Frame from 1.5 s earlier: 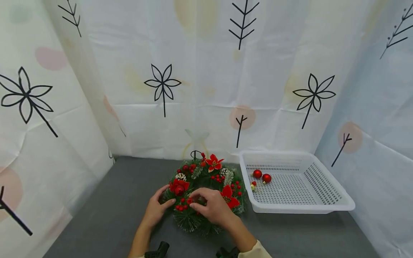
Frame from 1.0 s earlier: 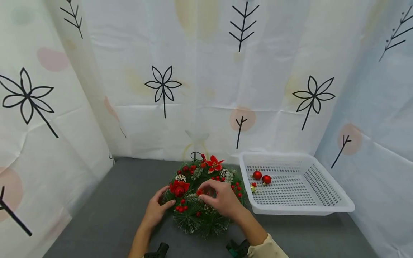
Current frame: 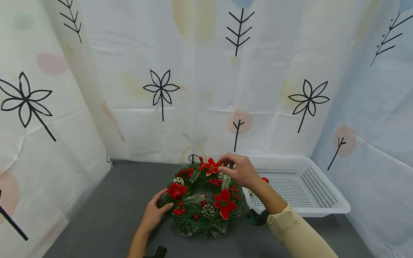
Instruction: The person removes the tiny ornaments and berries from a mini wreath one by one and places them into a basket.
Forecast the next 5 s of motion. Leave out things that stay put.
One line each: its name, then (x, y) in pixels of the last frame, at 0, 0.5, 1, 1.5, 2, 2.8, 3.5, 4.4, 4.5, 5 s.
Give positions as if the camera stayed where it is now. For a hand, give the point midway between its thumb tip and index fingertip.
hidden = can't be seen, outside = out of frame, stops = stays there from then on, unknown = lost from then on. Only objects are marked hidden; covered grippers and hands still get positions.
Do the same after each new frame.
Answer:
tiny red ornament: (219, 165) (228, 159) (237, 160) (245, 163) (251, 171) (254, 180) (258, 185) stops
right hand: (218, 167) (228, 161) (236, 162) (245, 164) (251, 173) (254, 183) (255, 182) (252, 173) (250, 172) (237, 173)

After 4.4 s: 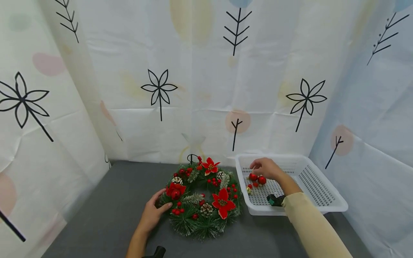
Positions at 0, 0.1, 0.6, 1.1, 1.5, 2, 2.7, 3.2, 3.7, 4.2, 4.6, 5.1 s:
right hand: (250, 172) (249, 171) (235, 172) (221, 176) (209, 175) (197, 176) (188, 175) (182, 180) (178, 184) stops

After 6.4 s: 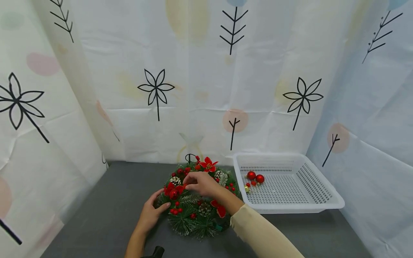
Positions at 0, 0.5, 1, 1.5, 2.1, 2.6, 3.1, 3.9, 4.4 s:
tiny red ornament: (185, 186) (193, 182) (200, 183) (209, 177) (220, 170) (227, 167) (234, 166) (240, 167) (243, 170)
right hand: (183, 188) (191, 183) (198, 183) (208, 178) (219, 171) (225, 168) (233, 167) (240, 166) (242, 170)

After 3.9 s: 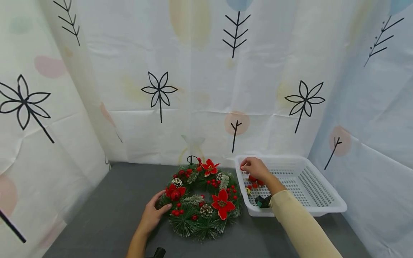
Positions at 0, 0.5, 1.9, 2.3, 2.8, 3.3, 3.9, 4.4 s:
tiny red ornament: (242, 168) (244, 172) (247, 183) stops
right hand: (241, 168) (243, 172) (248, 183) (248, 181) (245, 175) (242, 174) (239, 177) (233, 183)

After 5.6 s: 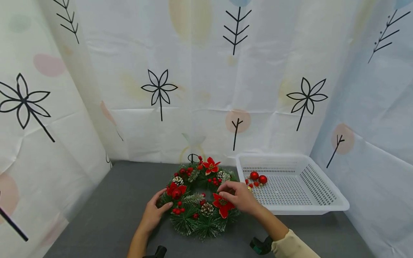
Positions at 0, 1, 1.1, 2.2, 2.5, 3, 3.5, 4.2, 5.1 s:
right hand: (218, 194) (204, 198) (204, 198) (191, 194) (187, 191) (181, 190) (177, 189) (174, 193) (174, 195)

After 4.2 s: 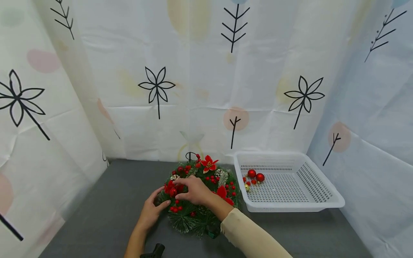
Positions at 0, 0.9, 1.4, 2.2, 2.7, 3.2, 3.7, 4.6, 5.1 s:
shiny red bauble: (174, 192) (174, 193) (174, 191) (178, 187) (186, 181) (197, 172) (212, 162) (234, 157) (243, 162)
right hand: (172, 191) (172, 194) (173, 193) (178, 188) (186, 181) (196, 173) (211, 163) (234, 157) (243, 162)

